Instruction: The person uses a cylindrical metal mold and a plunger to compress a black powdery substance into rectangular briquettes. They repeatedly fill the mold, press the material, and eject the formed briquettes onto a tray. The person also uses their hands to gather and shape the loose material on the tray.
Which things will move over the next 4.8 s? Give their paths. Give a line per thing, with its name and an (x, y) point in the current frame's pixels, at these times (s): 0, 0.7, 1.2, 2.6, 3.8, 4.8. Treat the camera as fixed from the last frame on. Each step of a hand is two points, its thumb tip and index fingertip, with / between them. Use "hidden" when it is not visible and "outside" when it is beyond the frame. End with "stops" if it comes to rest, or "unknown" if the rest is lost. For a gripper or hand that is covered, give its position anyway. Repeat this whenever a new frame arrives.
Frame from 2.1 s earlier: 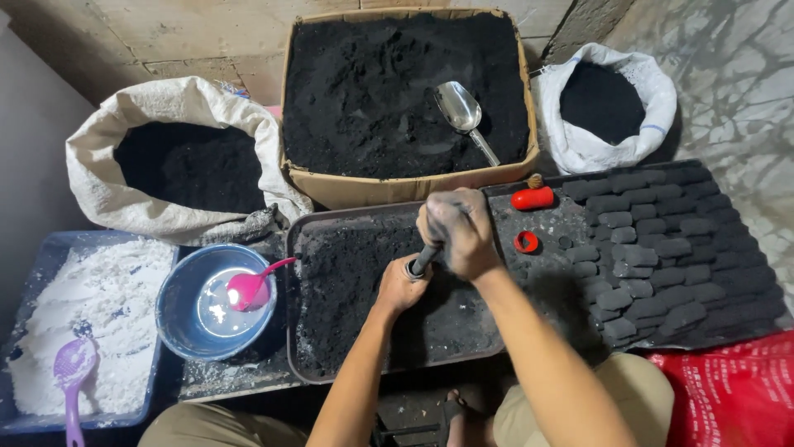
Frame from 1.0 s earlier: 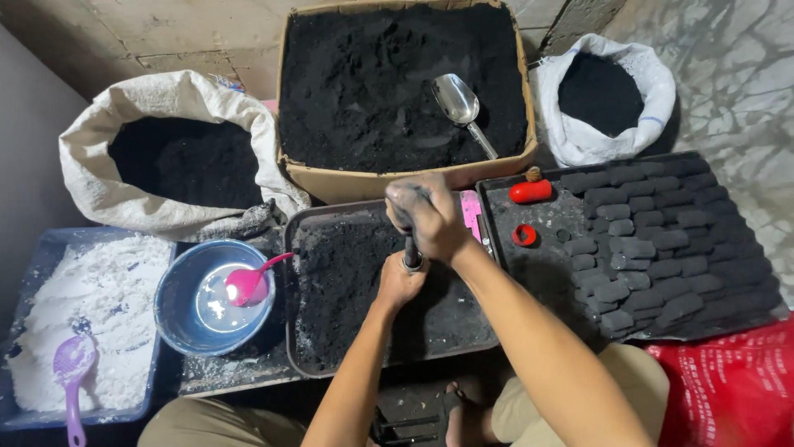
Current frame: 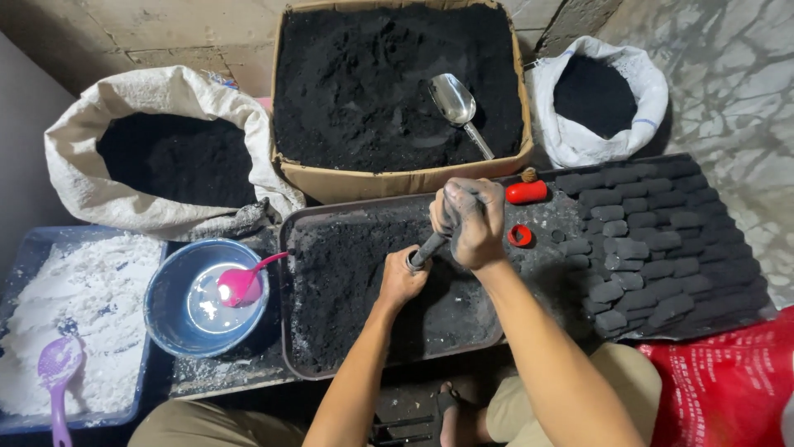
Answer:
gray metal plunger rod: (437, 240) (439, 256) (435, 255) (444, 260) (447, 260) (452, 263)
cylindrical metal mold: (413, 264) (421, 280) (419, 280) stops
left hand: (428, 262)/(419, 269) (437, 271)/(428, 280) (435, 276)/(425, 281) (400, 303)/(401, 283) (425, 294)/(404, 270) (424, 292)/(418, 273)
right hand: (448, 183)/(455, 224) (440, 204)/(451, 249) (436, 217)/(456, 250) (459, 200)/(461, 243) (467, 202)/(464, 236) (462, 218)/(472, 254)

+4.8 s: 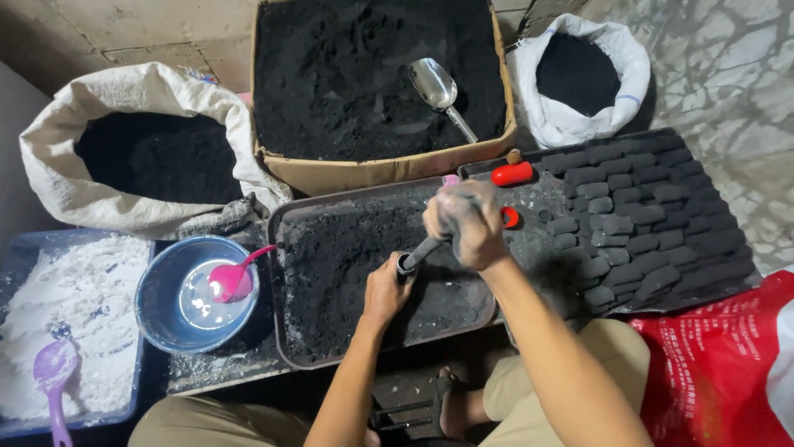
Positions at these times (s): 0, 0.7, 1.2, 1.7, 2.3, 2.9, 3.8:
gray metal plunger rod: (431, 243) (401, 247) (404, 246) (405, 245) (412, 245) (424, 249) (416, 242)
left hand: (413, 277)/(407, 260) (411, 280)/(406, 264) (411, 279)/(406, 267) (413, 281)/(408, 266) (429, 268)/(414, 260) (423, 255)/(413, 263) (422, 254)/(413, 262)
right hand: (438, 198)/(450, 235) (376, 198)/(396, 238) (375, 194)/(407, 230) (387, 198)/(402, 232) (397, 190)/(415, 228) (417, 190)/(434, 232) (408, 193)/(423, 224)

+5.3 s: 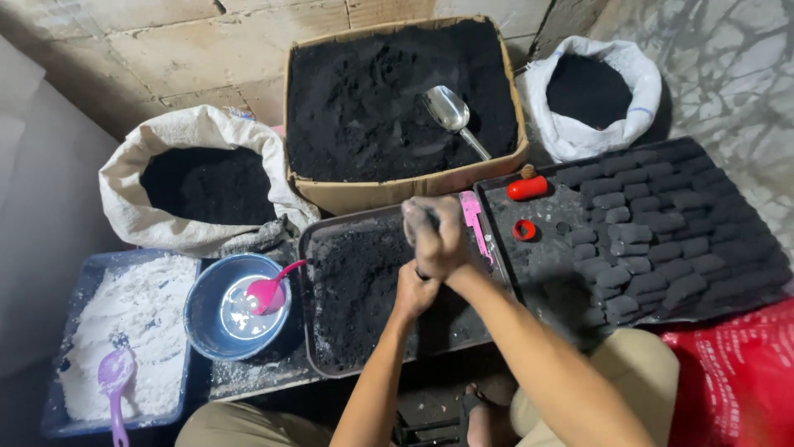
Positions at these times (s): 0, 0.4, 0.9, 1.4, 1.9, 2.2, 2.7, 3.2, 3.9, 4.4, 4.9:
gray metal plunger rod: (424, 248) (434, 251) (428, 250) (442, 248) (431, 245) (437, 246) (433, 246) (433, 258) (419, 248) (413, 257) (430, 256)
right hand: (404, 201)/(417, 242) (425, 208)/(436, 249) (415, 204)/(425, 241) (443, 205)/(441, 225) (400, 199)/(410, 218) (420, 204)/(426, 221) (415, 216)/(436, 241) (424, 236)/(433, 267) (410, 194)/(416, 231) (403, 216)/(414, 253) (433, 204)/(443, 241)

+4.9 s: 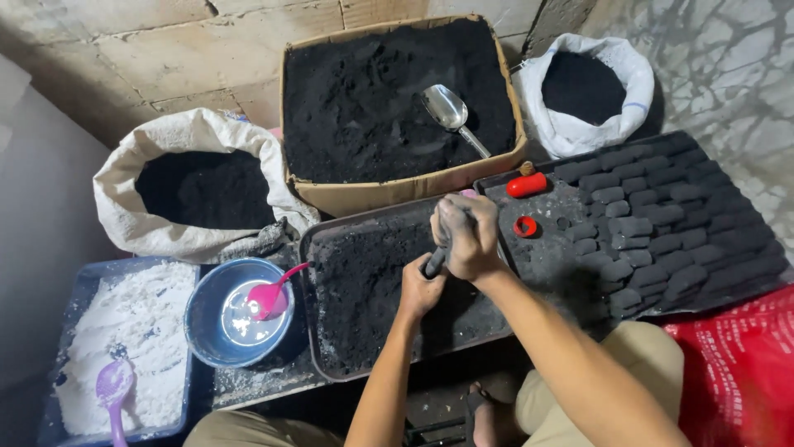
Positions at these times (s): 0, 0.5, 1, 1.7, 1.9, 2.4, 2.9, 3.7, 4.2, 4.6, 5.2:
gray metal plunger rod: (440, 251) (434, 244) (445, 240) (451, 249) (456, 246) (449, 248) (443, 237) (448, 237) (445, 246) (442, 252) (455, 235)
right hand: (443, 198)/(453, 235) (421, 204)/(434, 235) (442, 198)/(455, 229) (442, 218)/(448, 249) (448, 207)/(458, 241) (437, 218)/(454, 251) (434, 208)/(454, 234) (445, 189)/(448, 226) (424, 218)/(451, 245) (422, 241)/(447, 265) (451, 175)/(460, 217)

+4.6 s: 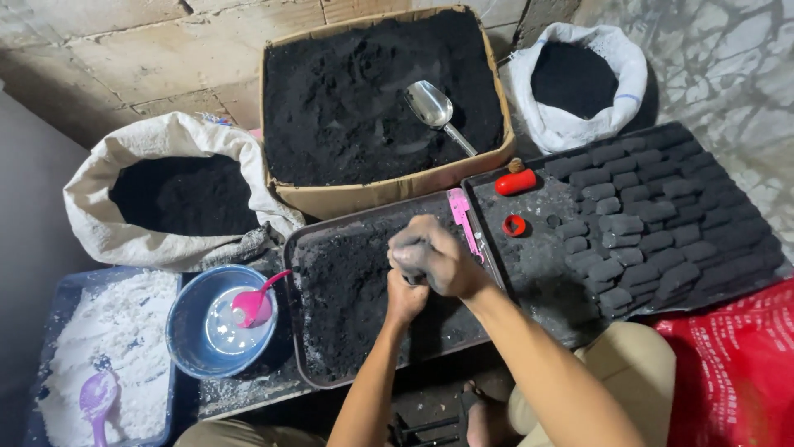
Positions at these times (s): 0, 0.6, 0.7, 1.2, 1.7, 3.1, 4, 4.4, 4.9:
gray metal plunger rod: (412, 266) (427, 246) (426, 245) (407, 258) (412, 260) (415, 253) (406, 248) (417, 244) (418, 247)
right hand: (390, 255)/(419, 278) (421, 184)/(432, 228) (417, 185)/(430, 227) (389, 238)/(385, 234) (391, 226)/(411, 267) (396, 218)/(418, 252) (388, 214)/(412, 241) (403, 197)/(432, 227) (425, 193)/(425, 196)

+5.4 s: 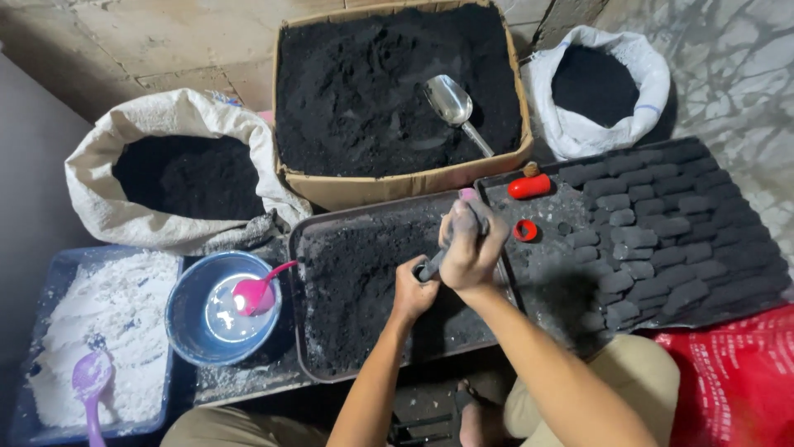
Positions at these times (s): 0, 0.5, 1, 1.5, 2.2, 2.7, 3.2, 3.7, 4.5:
gray metal plunger rod: (440, 256) (448, 252) (421, 245) (436, 245) (425, 253) (426, 248) (437, 242) (448, 254) (455, 257)
right hand: (461, 206)/(453, 218) (479, 190)/(474, 234) (409, 190)/(412, 223) (457, 190)/(450, 200) (407, 240)/(431, 264) (409, 218)/(429, 244) (449, 180)/(441, 215) (456, 184)/(467, 229) (459, 210)/(466, 253)

